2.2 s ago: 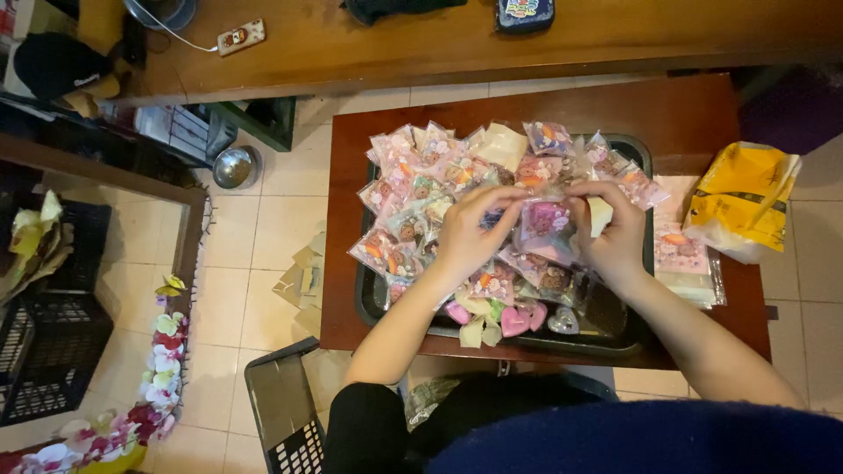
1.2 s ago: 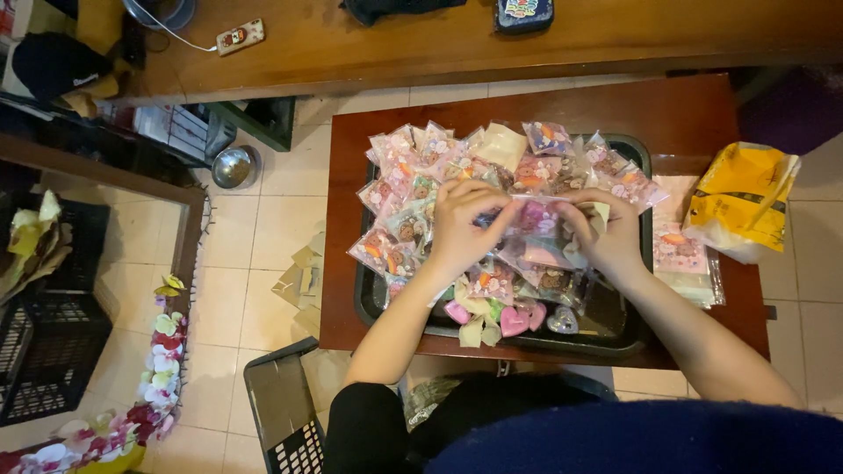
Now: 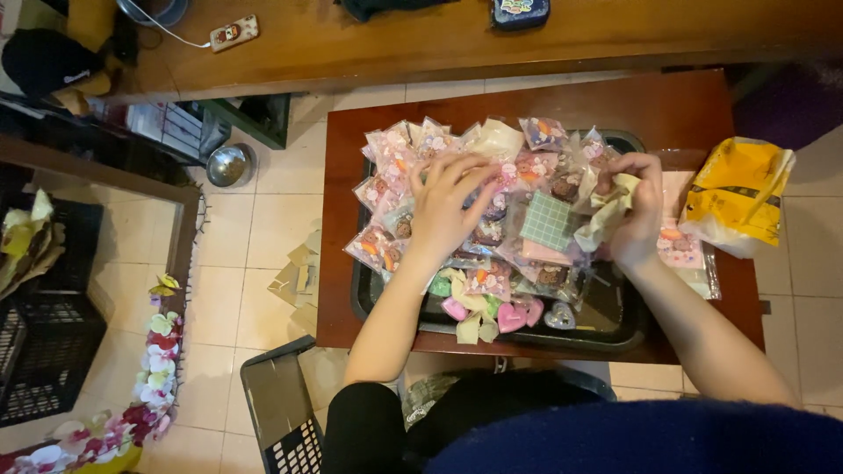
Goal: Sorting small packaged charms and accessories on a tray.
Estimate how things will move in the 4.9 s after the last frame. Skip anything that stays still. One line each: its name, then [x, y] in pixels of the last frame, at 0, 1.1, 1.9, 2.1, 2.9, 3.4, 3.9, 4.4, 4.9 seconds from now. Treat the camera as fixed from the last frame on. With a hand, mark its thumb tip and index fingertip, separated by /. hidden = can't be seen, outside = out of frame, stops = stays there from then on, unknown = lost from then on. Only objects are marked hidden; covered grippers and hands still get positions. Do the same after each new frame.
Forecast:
clear packet with magenta charm: [501, 176] [518, 171] stops
crumpled beige paper scraps: [606, 211] [577, 212] [563, 222] [569, 198] [562, 215] [584, 192] [594, 204] [581, 209] [580, 213]
teal heart-shaped charm case: [441, 284] [449, 284] [484, 230] [534, 190] [544, 212] [564, 222] [552, 233] [538, 225] [540, 224]
left hand: [495, 187]/[494, 170] [446, 304]/[444, 270] [484, 247]/[479, 206] [538, 208]/[538, 168] [545, 224]/[537, 195] [559, 232]/[560, 202] [541, 245]/[552, 207] [539, 242]/[545, 201] [544, 243]/[542, 200]
right hand: [643, 182]/[618, 169] [567, 201]/[559, 203] [561, 210]/[560, 186] [570, 196]/[593, 158] [567, 211]/[550, 188] [577, 195]/[551, 188] [586, 191]/[584, 195] [558, 217]/[564, 196] [570, 231]/[567, 209]

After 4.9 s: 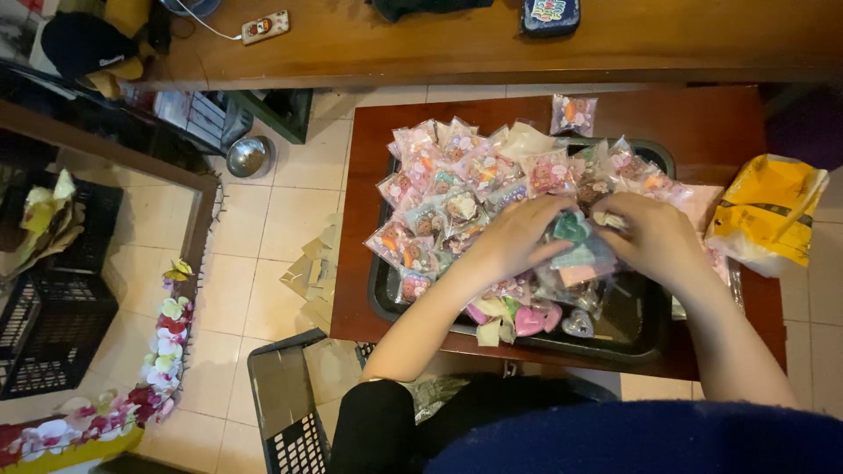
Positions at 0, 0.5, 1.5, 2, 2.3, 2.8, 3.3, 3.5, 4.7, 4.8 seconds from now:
crumpled beige paper scraps: [609, 220] [586, 228] [572, 240] hidden hidden hidden hidden [546, 226] [517, 256] [514, 252]
teal heart-shaped charm case: [569, 228] [554, 202] [564, 199] [482, 146] [506, 153] [513, 160] [406, 127] [502, 152] [494, 215] [494, 217]
green checkered pouch: [574, 254] [556, 237] [527, 242] [510, 245] [490, 252] [456, 265] [420, 278] [402, 284] stops
flat pink pouch: [578, 274] [558, 264] hidden hidden hidden hidden hidden [531, 268] [494, 284] [494, 284]
left hand: [570, 247]/[572, 204] [553, 223]/[549, 178] [568, 226]/[553, 180] [495, 163]/[463, 131] [510, 173]/[492, 138] [504, 172]/[511, 150] [397, 138]/[419, 129] [495, 170]/[486, 139] [509, 241]/[508, 198] [510, 241]/[504, 190]
right hand: [596, 237]/[595, 214] [571, 231]/[569, 219] [549, 255]/[559, 227] [527, 266]/[537, 237] [513, 258]/[533, 233] [512, 269]/[525, 254] [514, 269]/[519, 262] [547, 240]/[544, 236] [514, 242]/[496, 219] [525, 251]/[498, 212]

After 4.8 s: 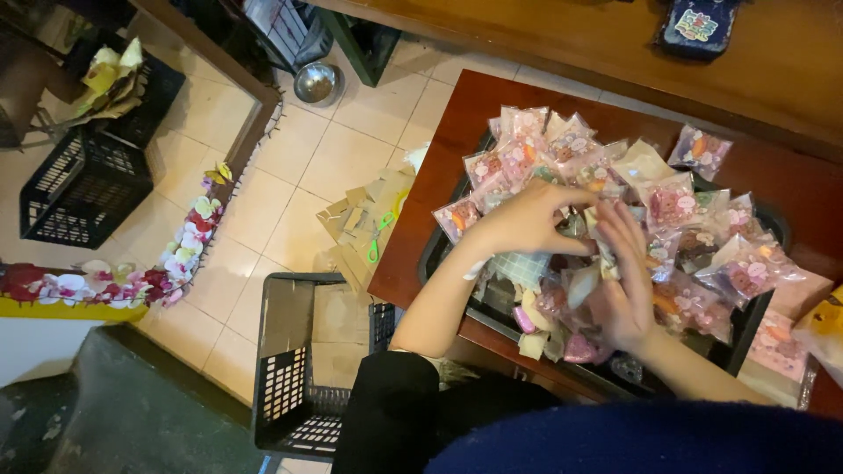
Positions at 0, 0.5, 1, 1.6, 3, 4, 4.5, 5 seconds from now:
crumpled beige paper scraps: [597, 267] [610, 247] [627, 233] [593, 247] [607, 243] [573, 260] [576, 260] [566, 262]
teal heart-shaped charm case: [577, 225] [584, 225] [595, 218] [572, 240] [584, 218] [550, 236] [568, 230] [581, 234]
green checkered pouch: [522, 267] [522, 267] [522, 267] [522, 267] [558, 184] [544, 174] [536, 171] [544, 198]
left hand: [588, 254]/[598, 201] [588, 250]/[606, 226] [590, 236]/[591, 206] [569, 246]/[580, 203] [535, 221]/[549, 192] [534, 202]/[535, 172] [536, 202]/[536, 173] [551, 221]/[556, 197]
right hand: [605, 270]/[598, 221] [601, 258]/[611, 216] [616, 233]/[625, 215] [568, 265]/[574, 218] [575, 238]/[588, 201] [546, 260]/[561, 220] [564, 253]/[577, 212] [571, 248]/[598, 216]

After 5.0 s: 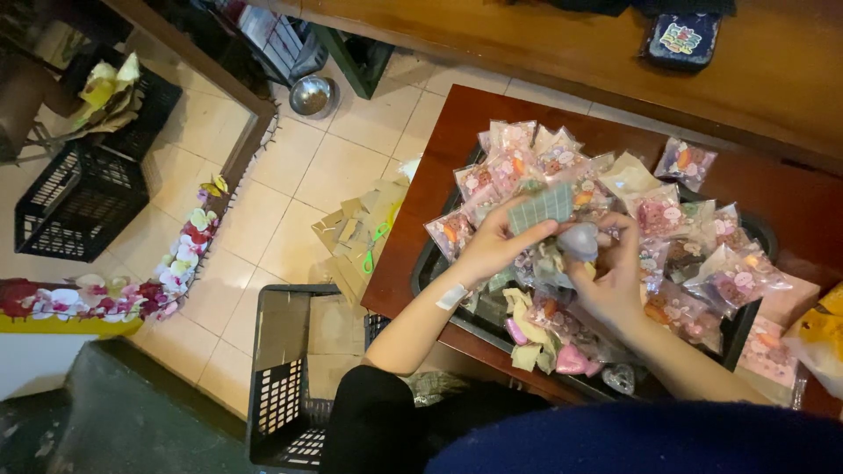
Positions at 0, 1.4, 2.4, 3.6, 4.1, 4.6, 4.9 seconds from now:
teal heart-shaped charm case: [578, 241] [556, 239] hidden hidden hidden hidden hidden
green checkered pouch: [541, 209] [550, 201] [564, 211] [562, 217] [550, 189] [556, 202] [557, 202]
left hand: [548, 228]/[552, 205] [540, 220]/[551, 236] [555, 247]/[563, 234] [551, 252]/[562, 247] [540, 221]/[527, 162] [541, 232]/[540, 182] [542, 232]/[533, 177]
right hand: [568, 255]/[594, 223] [553, 255]/[573, 234] [560, 251]/[587, 243] [581, 240]/[590, 229] [604, 251]/[591, 214] [574, 248]/[581, 238] [577, 244]/[582, 235]

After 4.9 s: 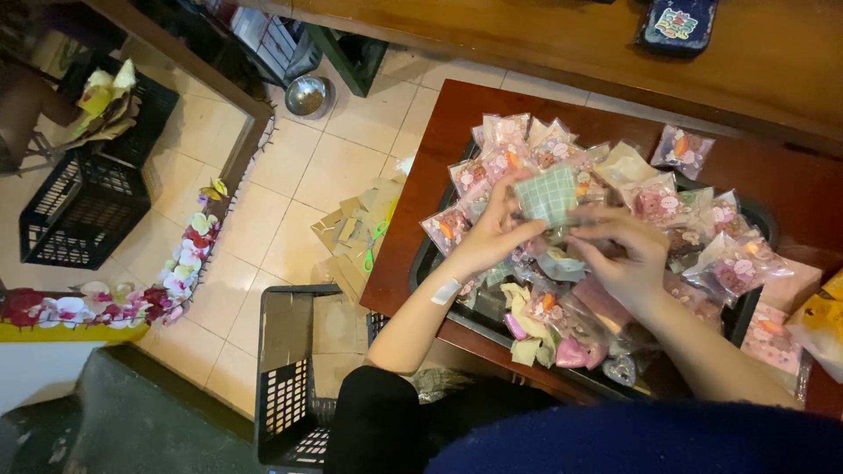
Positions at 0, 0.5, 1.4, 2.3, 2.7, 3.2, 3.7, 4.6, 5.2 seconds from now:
crumpled beige paper scraps: [562, 263] [562, 263] [562, 263] [562, 263] [562, 263] [562, 263] [562, 263] [742, 237] [677, 274]
green checkered pouch: [545, 196] [549, 198] [556, 197] [553, 200] [574, 199] [613, 221] [610, 218] [584, 188] [608, 225]
left hand: [537, 226]/[526, 171] [520, 209]/[524, 181] [535, 222]/[532, 213] [525, 221]/[536, 210] [555, 233]/[556, 210] [596, 234]/[603, 198] [588, 219]/[594, 200] [560, 185]/[559, 161] [580, 225]/[585, 199]
right hand: [573, 237]/[576, 228] [576, 220]/[580, 210] [582, 212]/[589, 200] [584, 221]/[577, 214] [591, 221]/[592, 203] [632, 231]/[645, 203] [622, 234]/[625, 224] [740, 233]/[729, 215] [622, 259]/[643, 232]

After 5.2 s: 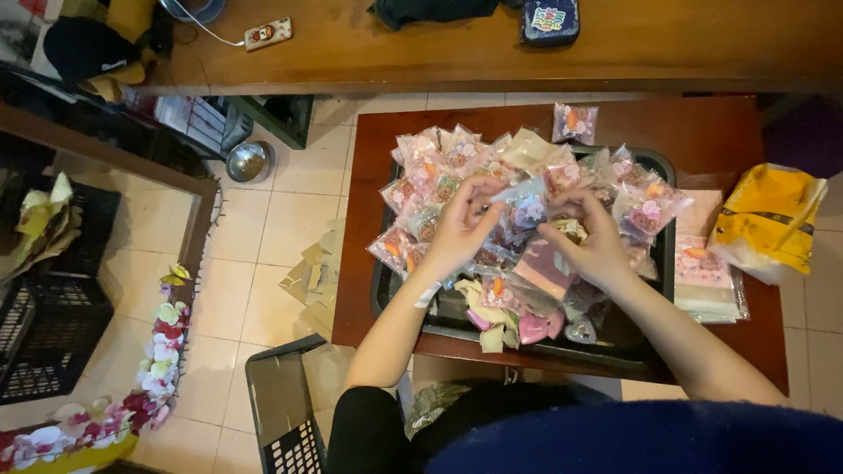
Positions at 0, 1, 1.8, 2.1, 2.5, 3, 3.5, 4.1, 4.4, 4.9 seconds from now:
green checkered pouch: [523, 204] [538, 209] [540, 202] [544, 204] [541, 207] stops
left hand: [500, 211]/[497, 187] [518, 232]/[522, 185] [516, 228]/[514, 190] [517, 232]/[515, 194] [519, 235]/[516, 201] [515, 230]/[511, 198] [513, 228]/[511, 199] [515, 230]/[511, 198] stops
right hand: [543, 231]/[554, 203] [554, 227]/[564, 220] [558, 223]/[565, 216] [561, 220]/[565, 215] [564, 220]/[564, 213] [554, 230]/[560, 204] [552, 231]/[559, 203] [552, 230]/[560, 204] [553, 230]/[559, 201] [559, 226]/[561, 205]

